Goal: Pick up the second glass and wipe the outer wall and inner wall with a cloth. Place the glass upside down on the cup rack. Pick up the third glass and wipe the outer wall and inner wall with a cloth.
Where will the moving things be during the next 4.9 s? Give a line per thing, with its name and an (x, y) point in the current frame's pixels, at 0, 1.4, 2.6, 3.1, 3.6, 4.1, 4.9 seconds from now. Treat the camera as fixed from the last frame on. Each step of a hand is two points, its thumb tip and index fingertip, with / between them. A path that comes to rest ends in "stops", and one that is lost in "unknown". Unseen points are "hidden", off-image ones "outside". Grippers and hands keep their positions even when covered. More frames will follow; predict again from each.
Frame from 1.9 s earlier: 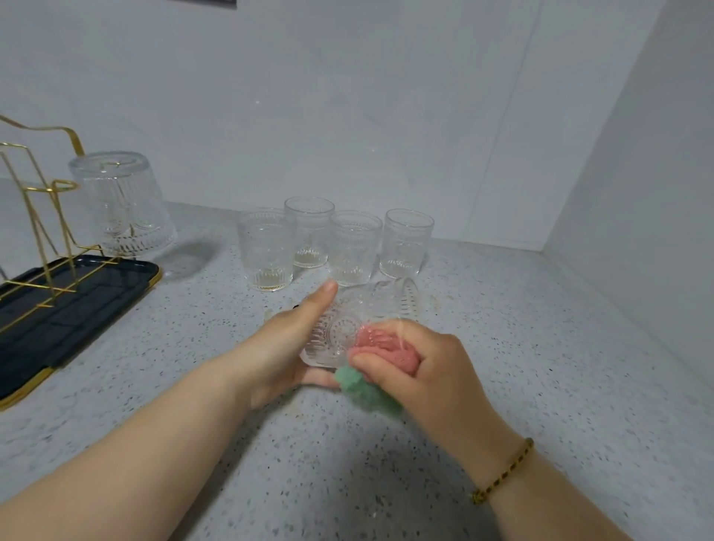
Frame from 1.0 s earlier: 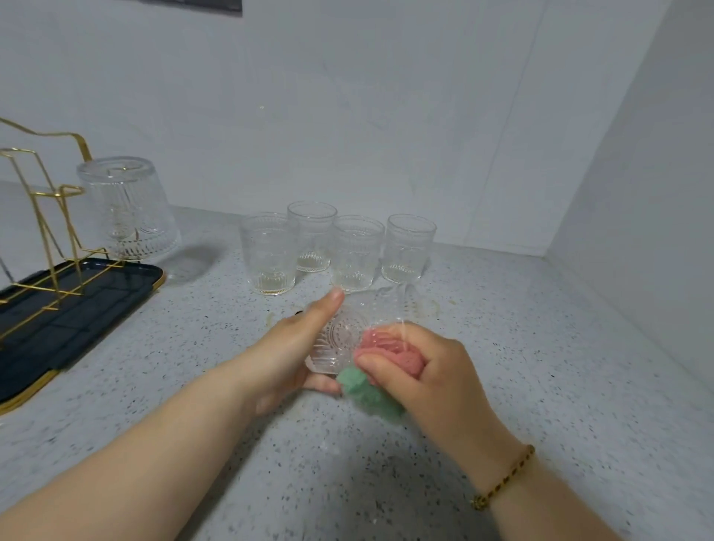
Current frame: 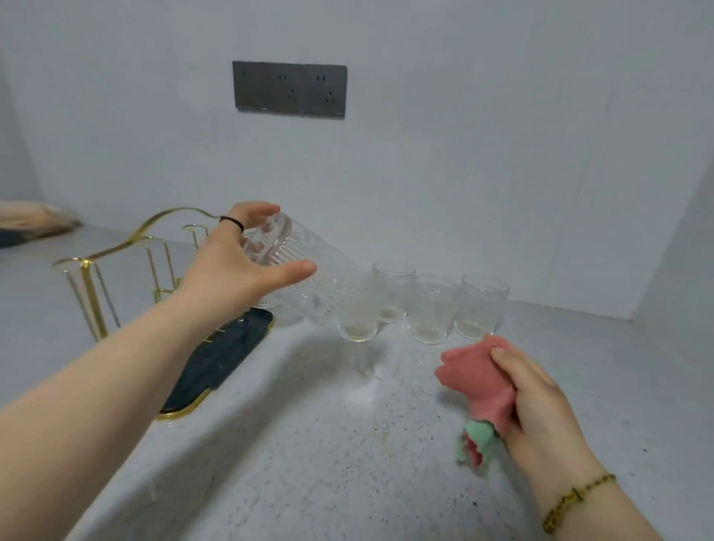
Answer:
clear embossed glass: (307, 271) (238, 296) stops
clear embossed glass: (357, 311) (357, 311) (358, 305) (365, 289) (433, 373) stops
pink and green cloth: (480, 393) (459, 398) (506, 393) (511, 391) (486, 388) (470, 357) (467, 358)
left hand: (316, 257)/(284, 200) (264, 288)/(254, 241) (375, 325)/(335, 299) (382, 298)/(361, 298) (452, 385)/(452, 377) (446, 382)/(456, 386) (450, 386)/(452, 391)
right hand: (485, 348)/(472, 344) (470, 363)/(460, 363) (521, 348)/(522, 345) (532, 348)/(526, 339) (483, 357)/(468, 345) (455, 356)/(462, 324) (450, 356)/(458, 315)

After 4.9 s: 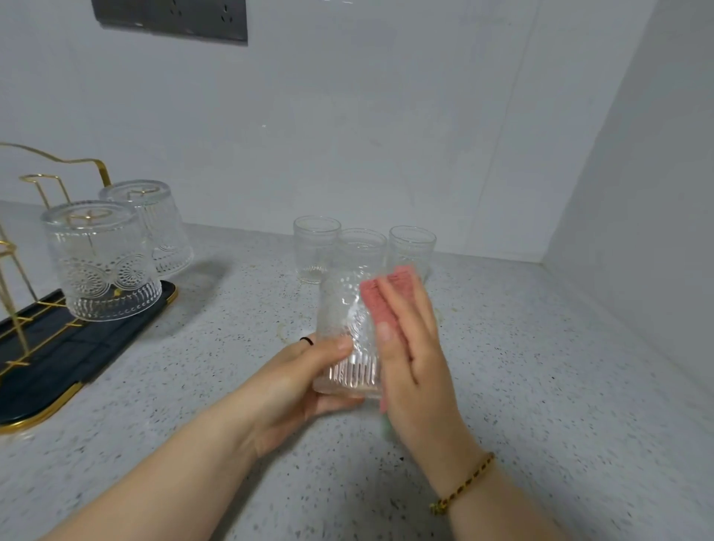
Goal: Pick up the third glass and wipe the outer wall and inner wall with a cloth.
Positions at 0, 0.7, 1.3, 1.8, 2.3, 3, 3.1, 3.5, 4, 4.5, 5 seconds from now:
clear embossed glass: (353, 332) (358, 327) (360, 327) (358, 338) (354, 332) (353, 331) (347, 332) (326, 308) (347, 319) (350, 327) (354, 325)
pink and green cloth: (385, 310) (401, 336) (398, 319) (395, 310) (381, 316) (400, 330) (404, 325) (366, 331) (386, 352) (388, 327) (395, 320)
left hand: (370, 344)/(376, 348) (360, 353)/(387, 344) (386, 356)/(361, 334) (369, 348)/(377, 353) (370, 353)/(369, 349) (377, 347)/(366, 342) (382, 364)/(366, 347) (341, 319)/(356, 322) (344, 331)/(365, 334) (374, 342)/(374, 352) (363, 349)/(373, 354)
right hand: (366, 310)/(373, 261) (393, 299)/(402, 261) (384, 320)/(392, 276) (375, 308)/(387, 263) (364, 314)/(361, 272) (383, 319)/(406, 285) (381, 314)/(406, 288) (352, 322)/(356, 281) (384, 317)/(387, 276) (374, 310)/(379, 264) (380, 310)/(392, 266)

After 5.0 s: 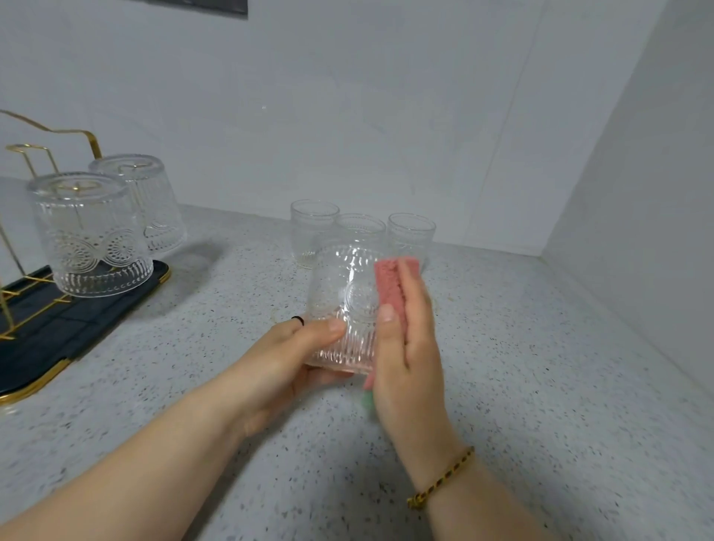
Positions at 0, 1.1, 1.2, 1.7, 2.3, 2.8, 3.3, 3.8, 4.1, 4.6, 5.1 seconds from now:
clear embossed glass: (348, 308) (360, 311) (340, 300) (352, 305) (362, 313) (363, 313) (389, 350) (372, 343) (362, 354) (358, 336) (366, 356)
pink and green cloth: (390, 303) (406, 315) (385, 323) (395, 328) (412, 306) (415, 295) (457, 300) (428, 328) (414, 354) (414, 338) (389, 369)
left hand: (357, 332)/(367, 338) (369, 349)/(394, 339) (351, 327)/(378, 320) (350, 322)/(384, 327) (367, 341)/(389, 334) (358, 332)/(388, 322) (372, 393)/(400, 387) (346, 384)/(382, 371) (341, 385)/(374, 373) (320, 356)/(366, 353) (341, 353)/(385, 358)
right hand: (375, 293)/(390, 247) (402, 289)/(396, 251) (373, 299)/(375, 258) (393, 300)/(393, 260) (405, 285)/(410, 259) (403, 287)/(411, 245) (470, 273)/(463, 233) (459, 262)/(391, 272) (419, 268)/(375, 309) (431, 387)/(403, 290) (371, 403)/(373, 383)

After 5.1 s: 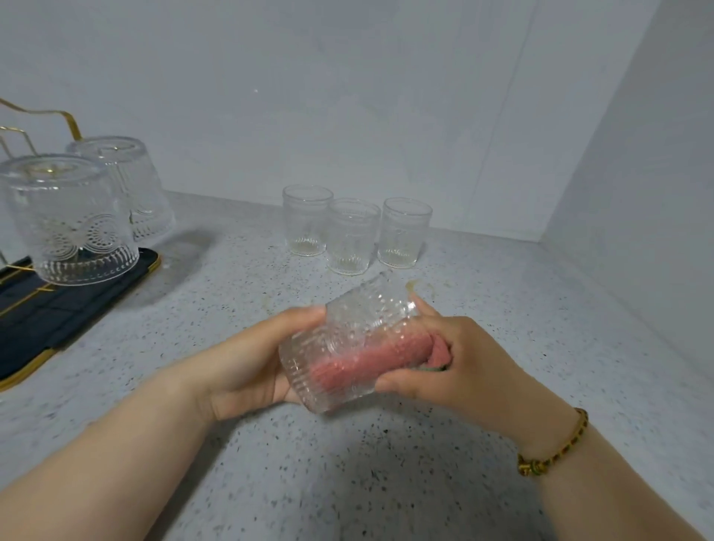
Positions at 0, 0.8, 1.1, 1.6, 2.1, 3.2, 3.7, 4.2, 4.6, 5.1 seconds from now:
clear embossed glass: (355, 342) (372, 341) (359, 360) (372, 340) (377, 333) (365, 328) (362, 337) (362, 341) (316, 263) (362, 322)
pink and green cloth: (379, 356) (377, 343) (354, 377) (378, 345) (384, 342) (368, 339) (367, 343) (360, 363) (430, 319) (418, 312)
left hand: (326, 338)/(376, 344) (345, 353)/(353, 301) (364, 314)/(356, 355) (344, 346)/(369, 316) (342, 338)/(370, 316) (337, 334)/(362, 333) (355, 317)/(367, 337) (339, 322)/(358, 351) (298, 291)/(314, 265) (376, 387)/(370, 317)
right hand: (361, 390)/(363, 370) (361, 373)/(346, 361) (338, 418)/(316, 377) (368, 376)/(329, 322) (383, 377)/(351, 341) (350, 378)/(346, 366) (353, 374)/(344, 365) (357, 397)/(331, 378) (420, 290)/(425, 287) (406, 296)/(393, 273)

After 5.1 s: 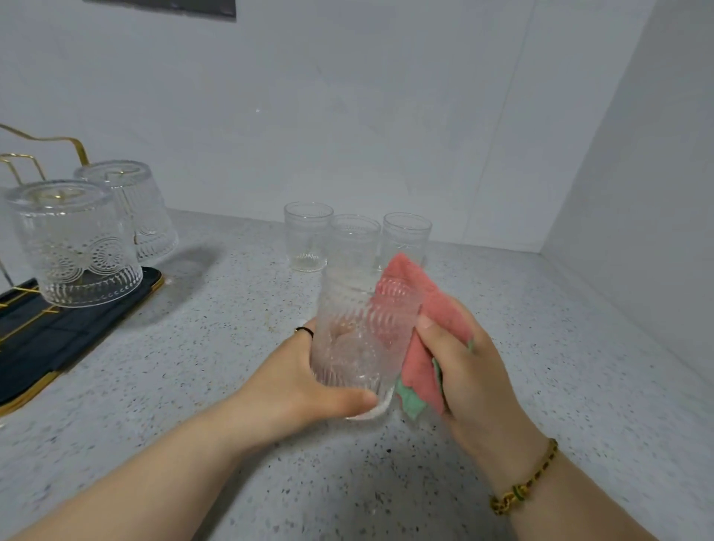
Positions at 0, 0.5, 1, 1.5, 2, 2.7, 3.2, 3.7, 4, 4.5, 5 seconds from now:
clear embossed glass: (363, 340) (311, 291) (321, 294) (320, 296) (321, 295) (322, 298) (347, 329) (368, 344) (367, 346) (360, 345) (359, 343)
pink and green cloth: (418, 329) (372, 390) (391, 382) (388, 379) (388, 385) (404, 367) (392, 341) (405, 372) (409, 369) (393, 386) (389, 382)
left hand: (378, 407)/(371, 334) (360, 350)/(345, 306) (376, 369)/(347, 308) (375, 367)/(347, 306) (370, 368)/(357, 311) (363, 351)/(327, 294) (362, 392)/(335, 307) (369, 403)/(357, 315) (347, 316)/(387, 367) (348, 312)/(364, 337) (354, 324)/(370, 337)
right hand: (406, 313)/(393, 290) (359, 355)/(331, 344) (384, 348)/(350, 336) (390, 342)/(350, 328) (369, 349)/(337, 327) (408, 332)/(394, 339) (384, 342)/(371, 278) (372, 371)/(380, 369) (388, 368)/(382, 359) (361, 411)/(346, 379) (355, 398)/(354, 374)

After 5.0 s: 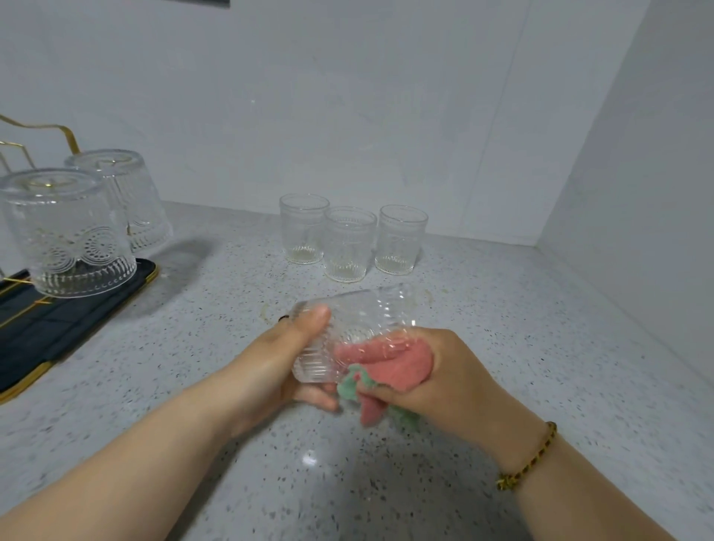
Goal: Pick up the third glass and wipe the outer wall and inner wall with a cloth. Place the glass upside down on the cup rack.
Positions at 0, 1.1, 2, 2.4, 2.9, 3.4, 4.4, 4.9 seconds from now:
clear embossed glass: (355, 334) (355, 315) (345, 310) (345, 326) (358, 317) (355, 316) (59, 187) outside
pink and green cloth: (385, 371) (388, 351) (392, 352) (391, 357) (401, 350) (394, 350) (381, 345) (337, 368)
left hand: (350, 313)/(366, 327) (342, 323)/(328, 263) (347, 331)/(319, 271) (341, 324)/(353, 306) (363, 320)/(336, 277) (350, 322)/(326, 271) (80, 170)/(14, 50) outside
right hand: (350, 388)/(349, 363) (372, 364)/(367, 352) (353, 360)/(359, 340) (357, 362)/(360, 346) (370, 345)/(370, 344) (356, 342)/(364, 336) (384, 291)/(369, 291) (367, 312)/(318, 320)

